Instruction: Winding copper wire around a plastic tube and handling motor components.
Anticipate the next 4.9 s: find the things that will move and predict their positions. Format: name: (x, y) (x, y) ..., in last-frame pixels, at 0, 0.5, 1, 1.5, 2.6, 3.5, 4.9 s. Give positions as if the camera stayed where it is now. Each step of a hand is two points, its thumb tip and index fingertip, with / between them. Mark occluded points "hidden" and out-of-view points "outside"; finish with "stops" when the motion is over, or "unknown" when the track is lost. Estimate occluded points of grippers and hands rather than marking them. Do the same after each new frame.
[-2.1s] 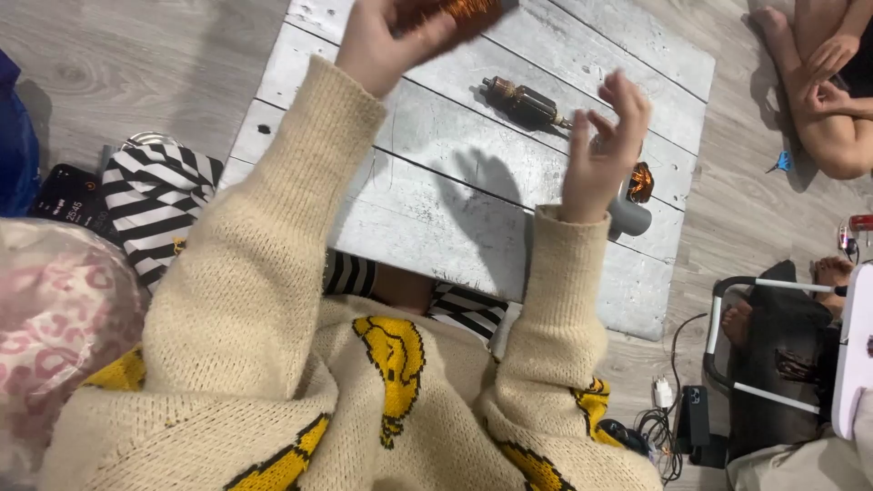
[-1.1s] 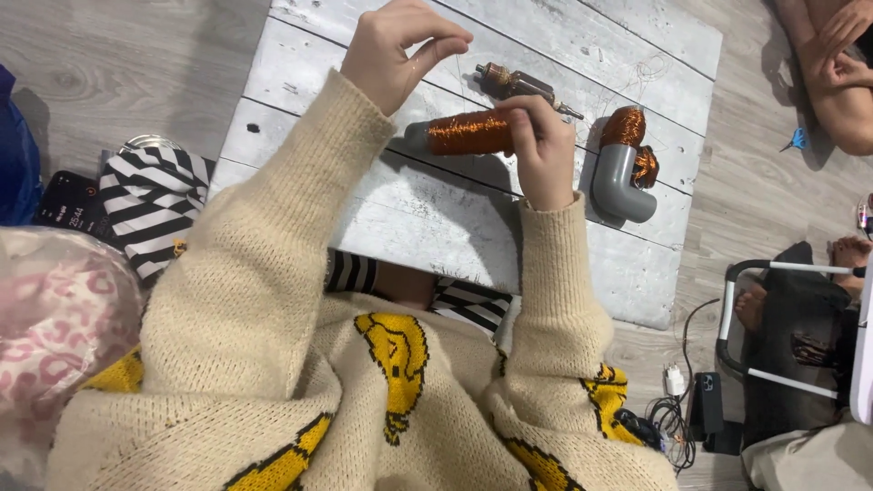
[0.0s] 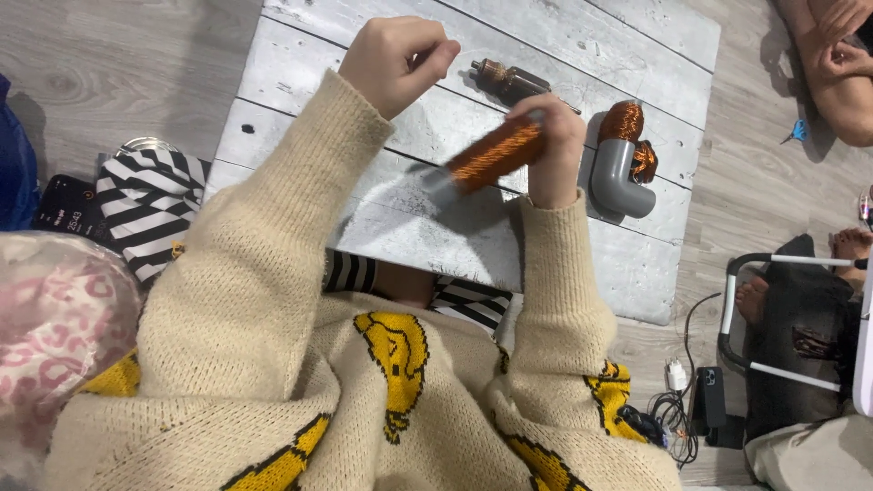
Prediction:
straight gray tube wound with copper wire: (488, 157) (498, 118) (489, 116) (491, 136) (513, 103) (608, 49) (571, 56)
left hand: (456, 40)/(434, 70) (484, 100)/(473, 87) (470, 92)/(474, 84) (461, 51)/(457, 54) outside (468, 80)/(474, 79) (474, 81)/(465, 81)
right hand: (554, 109)/(513, 118) (569, 87)/(527, 95) (554, 88)/(528, 94) (551, 93)/(525, 102) (573, 79)/(551, 92) (634, 84)/(623, 59) (623, 85)/(599, 63)

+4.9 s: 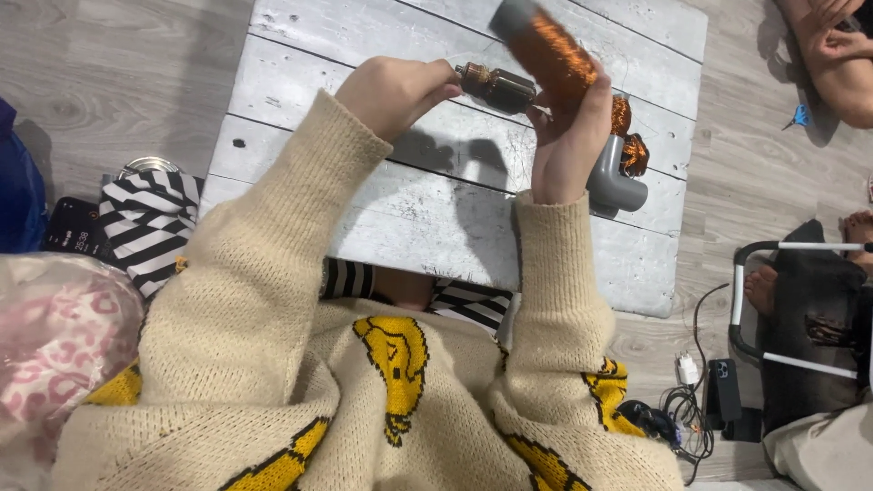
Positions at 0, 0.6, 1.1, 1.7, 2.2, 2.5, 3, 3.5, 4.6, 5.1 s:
straight gray tube wound with copper wire: (548, 55) (502, 122) (533, 46) (511, 51) (494, 137) (534, 108) (492, 67) (479, 81) (476, 85) (485, 91)
left hand: (456, 85)/(447, 86) (463, 106)/(454, 111) (466, 105)/(465, 109) (468, 106)/(460, 111) (467, 119)/(454, 116) (467, 114)/(460, 113) (457, 90)/(446, 88) (470, 91)/(462, 82) (466, 100)/(468, 68) (474, 107)/(475, 89)
right hand: (601, 80)/(577, 60) (570, 85)/(522, 83) (573, 87)/(533, 71) (526, 106)/(553, 66) (541, 129)/(523, 97) (568, 105)/(556, 78) (502, 109)/(540, 91) (472, 130)/(510, 78) (477, 132)/(497, 68) (473, 126)/(519, 75)

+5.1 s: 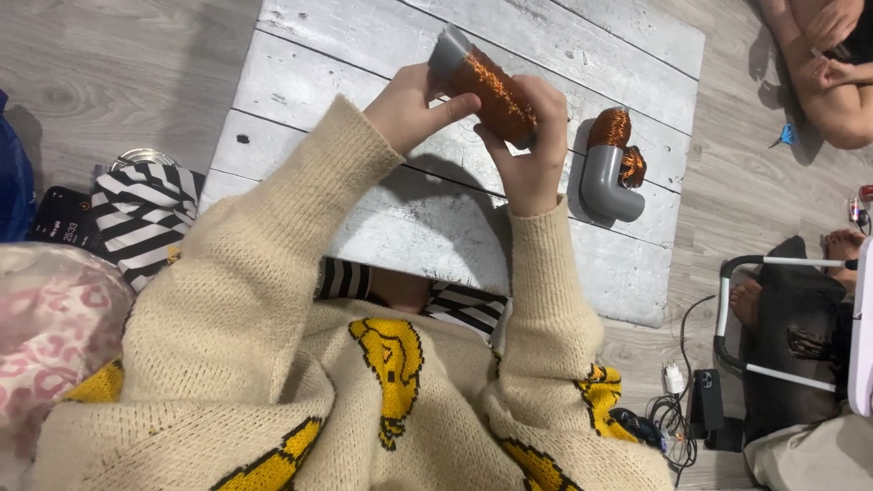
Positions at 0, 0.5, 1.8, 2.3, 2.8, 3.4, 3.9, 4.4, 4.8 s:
straight gray tube wound with copper wire: (490, 93) (515, 106) (676, 98) (626, 82) (549, 85) (623, 93) (647, 94) (628, 192) (616, 241)
small motor armature: (500, 95) (500, 95) (500, 95) (500, 95) (500, 95) (497, 124) (483, 126) (479, 111) (479, 94)
left hand: (480, 108)/(480, 91) (476, 130)/(486, 85) (400, 10)/(424, 17) (347, 26)/(481, 57) (322, 31)/(459, 76) (305, 13)/(409, 65) (492, 150)/(510, 119) (473, 165)/(472, 165) (311, 218)/(333, 209)
right hand: (476, 128)/(525, 78) (503, 143)/(518, 82) (677, 139)/(646, 83) (627, 124)/(600, 71) (567, 117)/(532, 79) (634, 132)/(603, 71) (642, 149)/(618, 79) (648, 236)/(617, 163) (626, 288)/(611, 223)

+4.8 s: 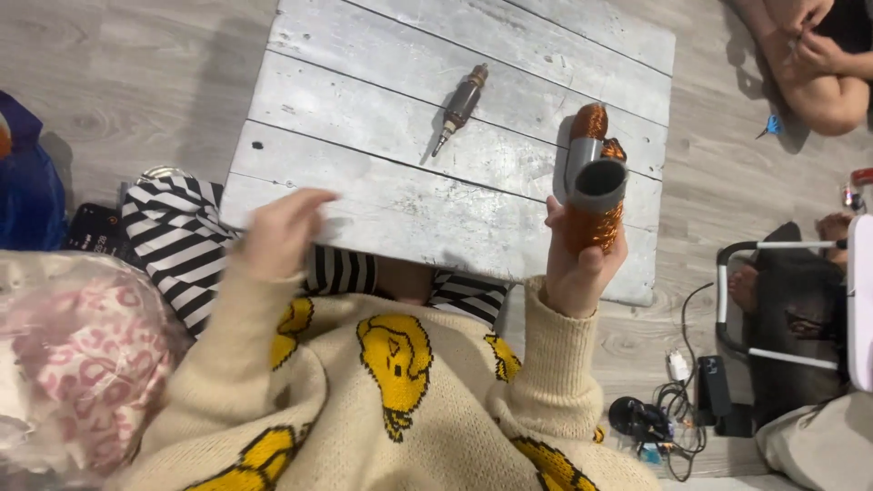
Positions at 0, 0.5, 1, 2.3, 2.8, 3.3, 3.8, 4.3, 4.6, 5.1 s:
straight gray tube wound with copper wire: (595, 214) (637, 258) (607, 280) (493, 328) (484, 321) (476, 338) (535, 296) (535, 302) (579, 316) (590, 279)
left hand: (320, 211)/(340, 202) (248, 264)/(257, 253) (280, 312)/(258, 220) (466, 309)/(472, 301) (443, 319)/(453, 287) (449, 319)/(462, 311) (411, 270)/(402, 268) (379, 264)/(384, 262) (380, 269)/(383, 268) (433, 306)/(445, 267)
right hand: (605, 256)/(590, 200) (653, 285)/(604, 243) (624, 305)/(584, 259) (543, 311)/(470, 344) (532, 289)/(467, 331) (536, 289)/(478, 334) (572, 302)/(507, 333) (571, 315)/(494, 308) (575, 326)/(526, 330) (587, 313)/(552, 298)

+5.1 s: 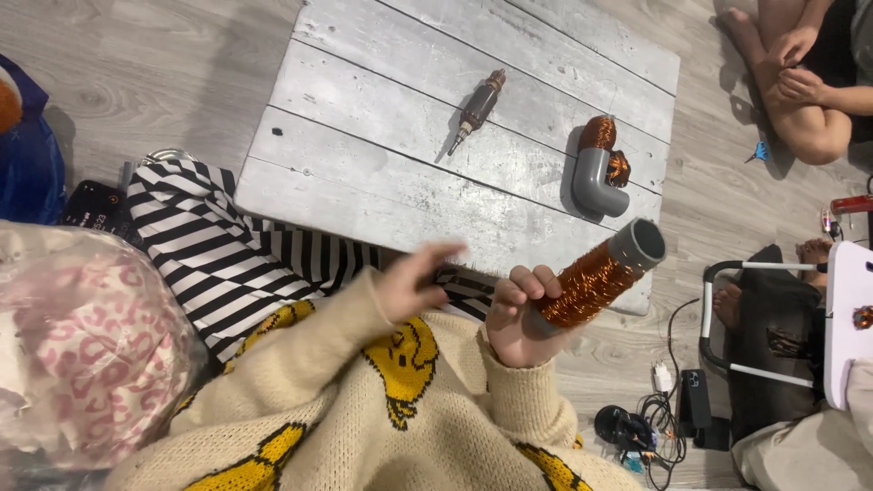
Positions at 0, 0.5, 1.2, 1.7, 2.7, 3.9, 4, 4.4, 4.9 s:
straight gray tube wound with copper wire: (595, 280) (653, 288) (598, 291) (633, 286) (647, 296) (682, 315) (716, 312) (655, 305) (622, 321)
left hand: (446, 298)/(456, 261) (411, 272)/(413, 246) (417, 298)/(415, 300) (343, 292)/(340, 287) (482, 299)/(483, 289) (309, 231)/(315, 228) (274, 215)/(277, 213) (456, 305)/(456, 287) (495, 311)/(494, 312)
right hand: (590, 312)/(556, 296) (644, 315)/(609, 291) (612, 317)/(561, 289) (647, 309)/(591, 280) (652, 324)/(597, 291) (674, 342)/(632, 305) (695, 342)/(660, 301) (650, 333)/(599, 300) (620, 328)/(570, 321)

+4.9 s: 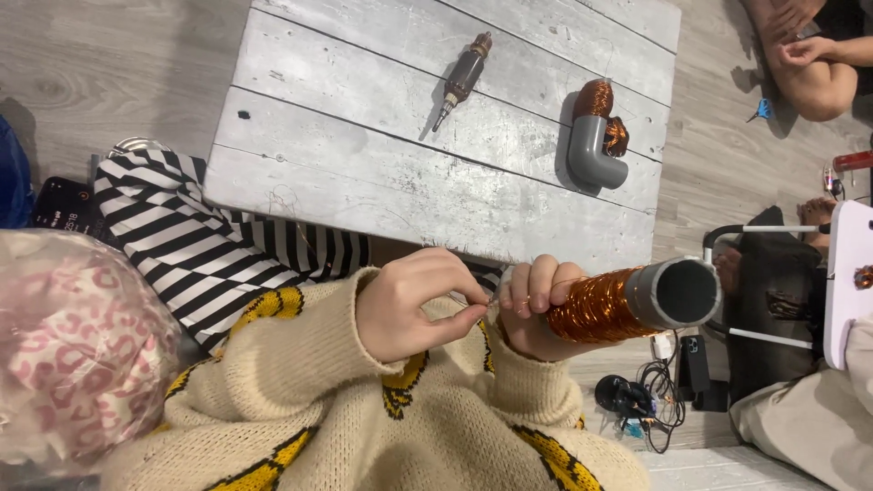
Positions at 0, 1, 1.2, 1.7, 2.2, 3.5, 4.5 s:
straight gray tube wound with copper wire: (621, 306) (570, 302) (583, 301) (621, 290) (717, 285) (604, 303) (612, 332)
left hand: (486, 303)/(485, 304) (400, 273)/(410, 269) (379, 261)/(378, 263) (378, 255)/(377, 251) (212, 184)/(175, 197) (478, 300)/(482, 296) (438, 273)/(445, 278)
right hand: (618, 313)/(565, 307) (603, 328)/(522, 304) (607, 318)/(537, 301) (642, 314)/(573, 285) (721, 312)/(685, 274) (625, 328)/(552, 307) (575, 342)/(555, 328)

